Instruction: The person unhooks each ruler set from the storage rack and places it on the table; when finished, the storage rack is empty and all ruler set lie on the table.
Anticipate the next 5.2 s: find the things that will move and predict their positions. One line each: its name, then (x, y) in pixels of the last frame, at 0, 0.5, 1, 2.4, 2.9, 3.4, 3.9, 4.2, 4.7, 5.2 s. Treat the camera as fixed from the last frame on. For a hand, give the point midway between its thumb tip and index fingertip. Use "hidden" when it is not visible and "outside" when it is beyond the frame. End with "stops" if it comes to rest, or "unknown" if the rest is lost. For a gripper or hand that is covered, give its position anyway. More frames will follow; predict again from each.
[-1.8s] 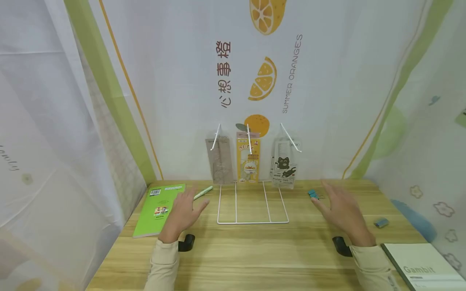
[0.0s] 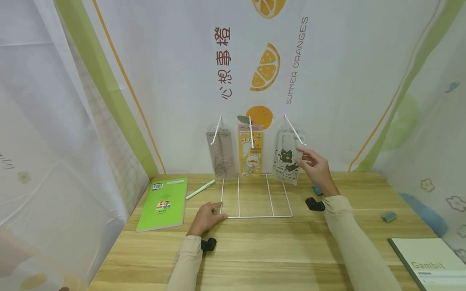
white black-cat ruler set: (288, 156) (292, 164) (298, 174) (317, 219) (331, 256) (333, 263) stops
right hand: (298, 155) (299, 157) (306, 167) (324, 202) (334, 235) (334, 246) (336, 244) (333, 226) (315, 182) (301, 156)

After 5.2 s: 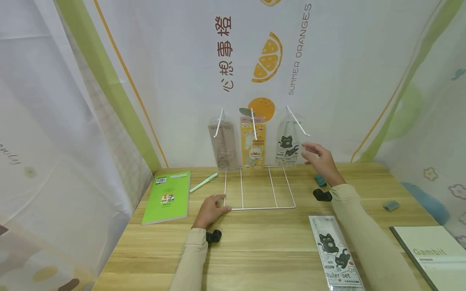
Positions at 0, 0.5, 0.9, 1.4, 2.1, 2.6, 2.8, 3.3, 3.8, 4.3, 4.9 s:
white black-cat ruler set: (288, 144) (287, 145) (287, 149) (290, 155) (293, 165) (300, 174) (301, 178) (306, 182) (308, 187) (309, 231) (308, 254)
right hand: (304, 148) (297, 134) (297, 137) (300, 143) (305, 152) (311, 162) (314, 164) (319, 167) (320, 172) (314, 208) (308, 231)

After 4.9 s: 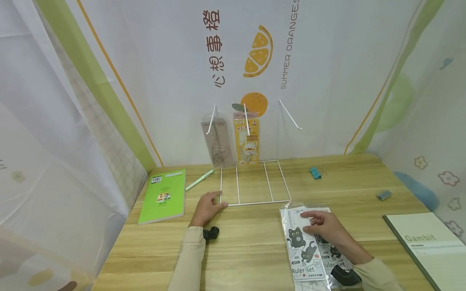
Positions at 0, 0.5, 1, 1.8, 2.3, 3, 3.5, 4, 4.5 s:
yellow duck ruler set: (247, 141) (247, 141) (247, 141) (247, 141) (247, 141) (247, 142) (248, 148) (251, 159) (254, 170)
right hand: (303, 224) (299, 227) (299, 228) (267, 165) (250, 140) (251, 136) (253, 138) (256, 146) (258, 156)

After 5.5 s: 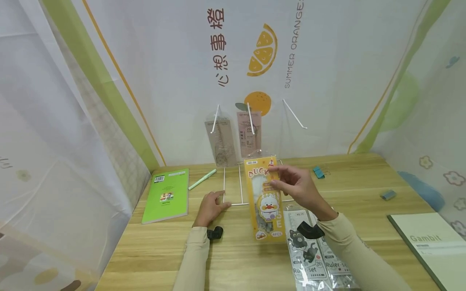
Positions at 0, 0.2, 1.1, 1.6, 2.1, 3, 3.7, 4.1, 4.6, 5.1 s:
yellow duck ruler set: (266, 200) (273, 217) (275, 249) stops
pink ruler set: (250, 134) (250, 134) (250, 134) (250, 134) (250, 134) (250, 134) (249, 136) (248, 143) (251, 148) (253, 156)
right hand: (271, 178) (275, 193) (272, 225) (272, 228) (273, 215) (260, 139) (253, 131) (252, 133) (255, 137) (259, 146)

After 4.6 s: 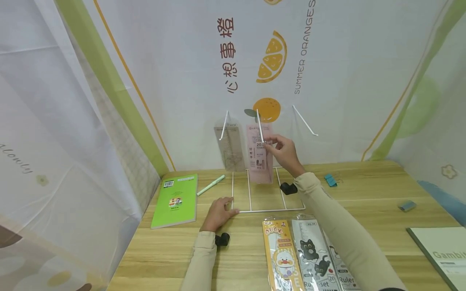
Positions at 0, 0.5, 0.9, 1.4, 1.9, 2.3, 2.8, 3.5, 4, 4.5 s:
pink ruler set: (259, 154) (262, 163) (263, 175) (266, 185) (262, 219) (253, 255) (248, 257) stops
left hand: (235, 206) (236, 206) (236, 206) (235, 206) (235, 205) (235, 205) (235, 205) (235, 205) (235, 205) (233, 194)
right hand: (264, 142) (268, 152) (269, 164) (273, 171) (264, 199) (255, 236) (251, 240) (285, 202) (301, 202) (301, 202)

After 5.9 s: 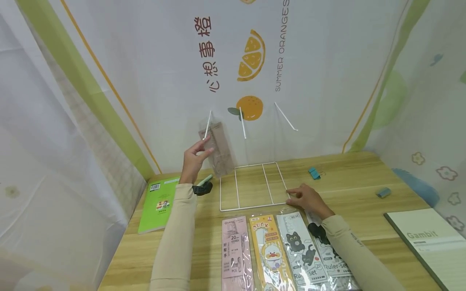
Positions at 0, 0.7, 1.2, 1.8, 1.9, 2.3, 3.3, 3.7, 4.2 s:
grey-mauve ruler set: (218, 150) (219, 169) (214, 178) (212, 182) (211, 179) (208, 203) (206, 259) stops
left hand: (211, 142) (206, 153) (204, 162) (200, 164) (199, 164) (199, 184) (203, 236) (202, 239) (206, 205)

